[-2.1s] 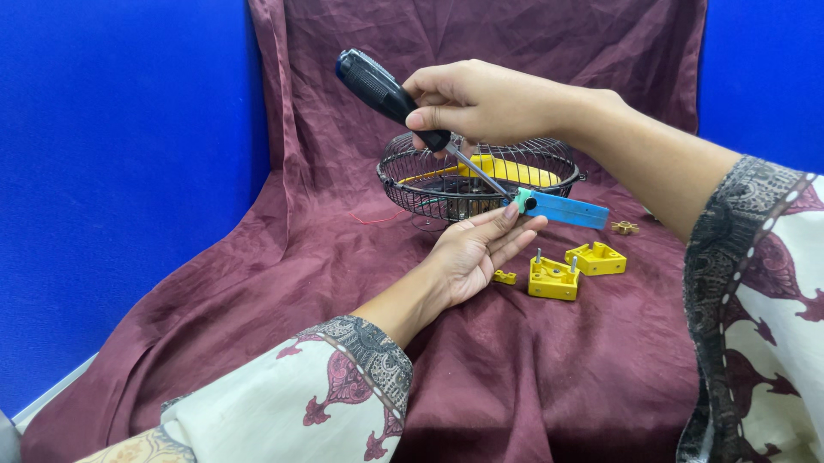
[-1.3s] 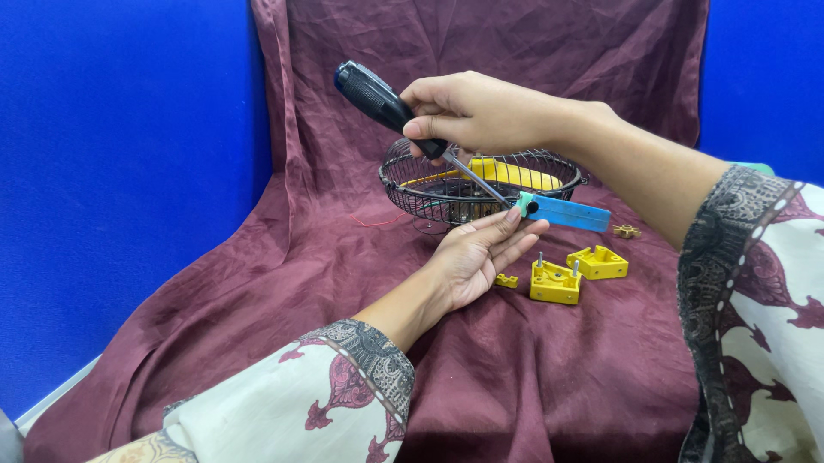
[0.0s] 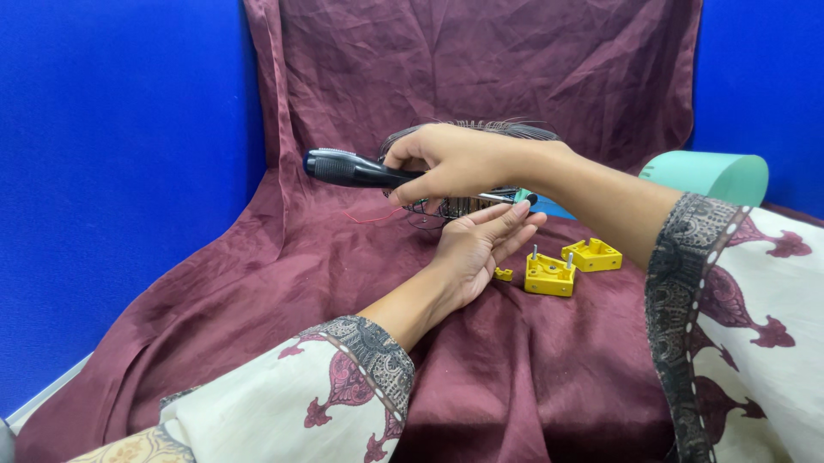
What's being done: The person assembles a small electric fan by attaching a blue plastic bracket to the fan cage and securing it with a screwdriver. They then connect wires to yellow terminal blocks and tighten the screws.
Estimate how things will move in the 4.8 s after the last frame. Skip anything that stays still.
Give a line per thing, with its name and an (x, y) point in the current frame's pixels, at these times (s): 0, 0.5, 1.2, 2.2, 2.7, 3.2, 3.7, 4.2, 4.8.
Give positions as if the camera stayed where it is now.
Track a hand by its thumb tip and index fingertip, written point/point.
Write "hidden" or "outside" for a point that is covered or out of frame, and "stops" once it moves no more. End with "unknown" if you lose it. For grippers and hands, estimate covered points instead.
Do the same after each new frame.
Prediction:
black-handled screwdriver: (384, 176) (378, 186) (387, 184) (378, 192) (376, 182) (378, 183) (376, 181) (383, 195) (383, 180)
blue plastic bracket: (546, 205) (534, 209) hidden hidden hidden (539, 208) (556, 201) (571, 196) (594, 201)
left hand: (517, 207)/(529, 205) (515, 206)/(528, 206) (513, 207)/(523, 204) (506, 212)/(510, 205) (505, 216)/(508, 209) (519, 220)/(526, 212) (533, 213)/(540, 208) (521, 222)/(521, 207) (529, 216)/(525, 195)
right hand: (395, 203)/(392, 188) (391, 199)/(386, 193) (390, 211)/(379, 175) (380, 213)/(364, 178) (385, 215)/(380, 191) (384, 198)/(373, 189) (385, 206)/(365, 178) (392, 217)/(372, 184) (391, 206)/(375, 176)

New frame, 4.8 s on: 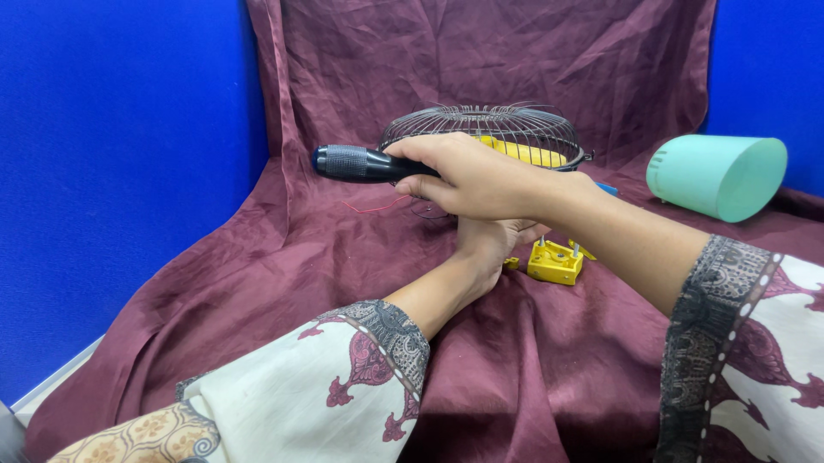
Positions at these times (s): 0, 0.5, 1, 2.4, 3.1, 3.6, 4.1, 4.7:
black-handled screwdriver: (391, 167) (390, 168) (396, 152) (408, 145) (403, 145) (401, 161) (397, 162) (394, 192)
blue plastic bracket: (604, 188) (605, 187) hidden (571, 193) (573, 194) (571, 195) (570, 196) (587, 187)
left hand: (538, 204)/(533, 183) (539, 203)/(536, 184) (544, 200)/(547, 194) (549, 200)/(551, 202) (550, 201)/(552, 205) (551, 201)/(553, 205) (547, 199)/(549, 203) (530, 204)/(510, 176)
right hand: (399, 194)/(384, 164) (400, 195)/(384, 165) (408, 177)/(393, 158) (413, 153)/(406, 166) (412, 159)/(411, 168) (418, 180)/(414, 179) (405, 181)/(410, 186) (411, 215)/(392, 180)

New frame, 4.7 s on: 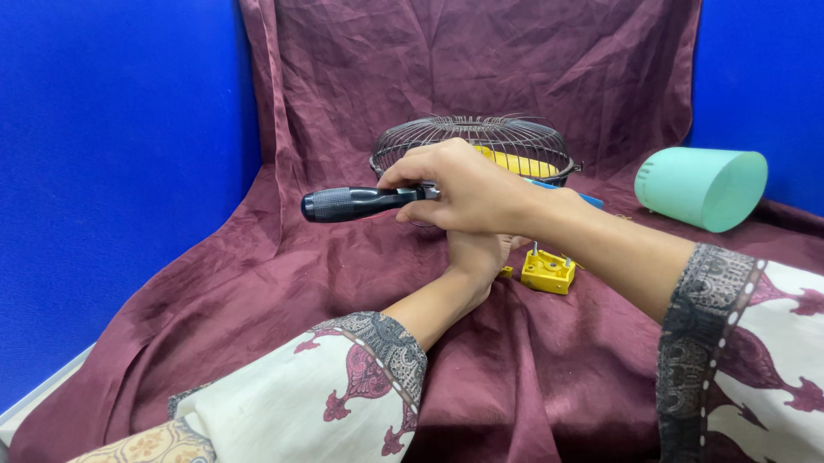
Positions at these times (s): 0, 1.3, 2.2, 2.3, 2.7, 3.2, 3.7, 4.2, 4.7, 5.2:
black-handled screwdriver: (386, 199) (391, 145) (395, 167) (401, 163) (408, 143) (413, 158) (412, 160) (416, 154) (419, 167) (412, 162)
blue plastic bracket: (574, 195) hidden hidden hidden hidden (556, 194) stops
left hand: (520, 212)/(500, 184) (522, 210)/(521, 203) (490, 188)/(499, 195) (464, 192)/(470, 202) (458, 157)/(454, 146) (463, 154)/(440, 146) (441, 149)/(427, 143) (446, 131)/(436, 142) (453, 169)/(422, 150) (437, 161)/(415, 145)
right hand: (403, 222)/(384, 187) (404, 178)/(392, 134) (408, 197)/(392, 155) (414, 191)/(399, 150) (414, 168)/(407, 136) (532, 212)/(543, 174) (531, 208)/(546, 179) (533, 212)/(546, 187) (536, 212)/(546, 179) (531, 209)/(543, 179)

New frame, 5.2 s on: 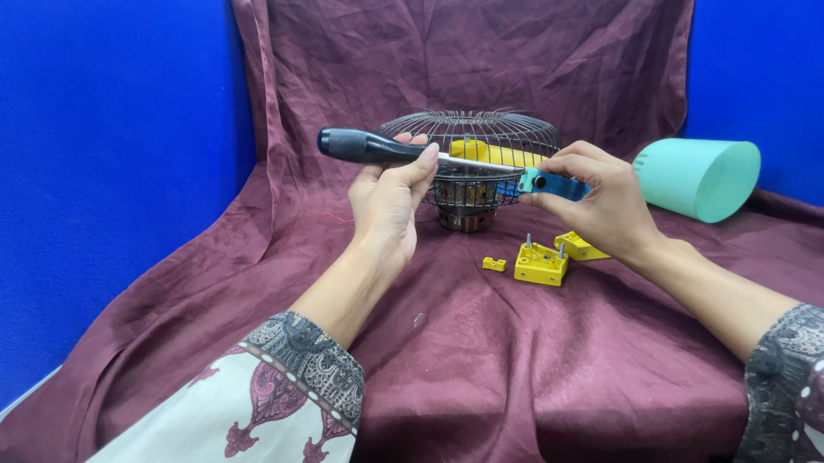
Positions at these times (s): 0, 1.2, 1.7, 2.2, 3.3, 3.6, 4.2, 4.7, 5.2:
black-handled screwdriver: (404, 153) (410, 151) (409, 146) (413, 151) (424, 160) (419, 160) (426, 170) (401, 166) (403, 166)
blue plastic bracket: (556, 185) (558, 184) (555, 184) (564, 186) (565, 174) (545, 173) stops
left hand: (430, 152)/(408, 136) (435, 152)/(410, 130) (436, 147)/(410, 129) (447, 148)/(422, 136) (455, 161)/(433, 145) (452, 160)/(432, 145) (457, 174)/(429, 151) (433, 171)/(408, 152) (438, 170)/(410, 151)
right hand: (528, 200)/(539, 169) (530, 200)/(543, 167) (528, 199)/(542, 166) (592, 138)/(611, 165) (582, 136)/(548, 148) (547, 128)/(515, 150) stops

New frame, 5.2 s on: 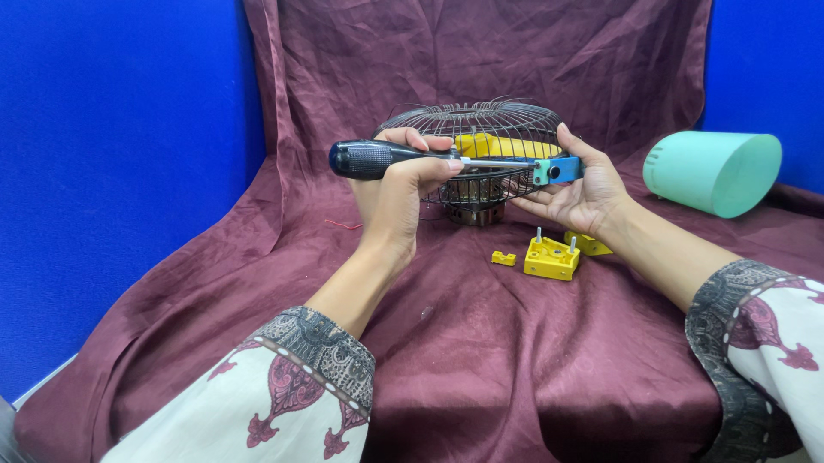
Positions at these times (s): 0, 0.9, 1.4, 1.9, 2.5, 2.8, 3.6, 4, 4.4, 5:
black-handled screwdriver: (413, 159) (419, 163) (418, 170) (426, 163) (421, 173) (434, 178) (422, 168) (428, 173) (418, 181) (439, 179)
left hand: (449, 163)/(421, 143) (454, 170)/(427, 148) (461, 166)/(418, 145) (460, 130)/(446, 145) (472, 160)/(457, 159) (493, 168)/(474, 157) (470, 158)/(446, 145) (470, 137)/(470, 137) (468, 155)/(451, 157) (499, 182)/(485, 159)

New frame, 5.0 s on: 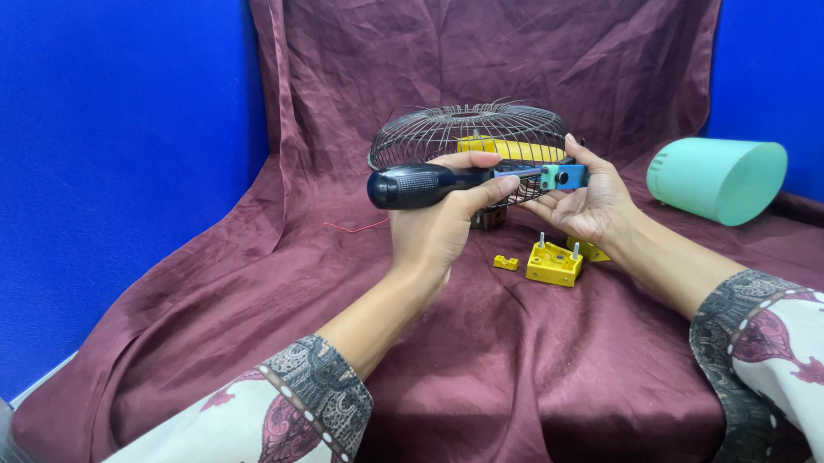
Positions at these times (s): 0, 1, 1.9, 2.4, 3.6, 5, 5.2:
black-handled screwdriver: (444, 181) (432, 169) (431, 170) (428, 174) (432, 164) (437, 187) (436, 179)
left hand: (505, 185)/(491, 162) (491, 160)/(474, 146) (485, 153)/(469, 145) (484, 147)/(467, 150) (471, 113)/(458, 137) (464, 129)/(447, 145) (452, 118)/(439, 117)

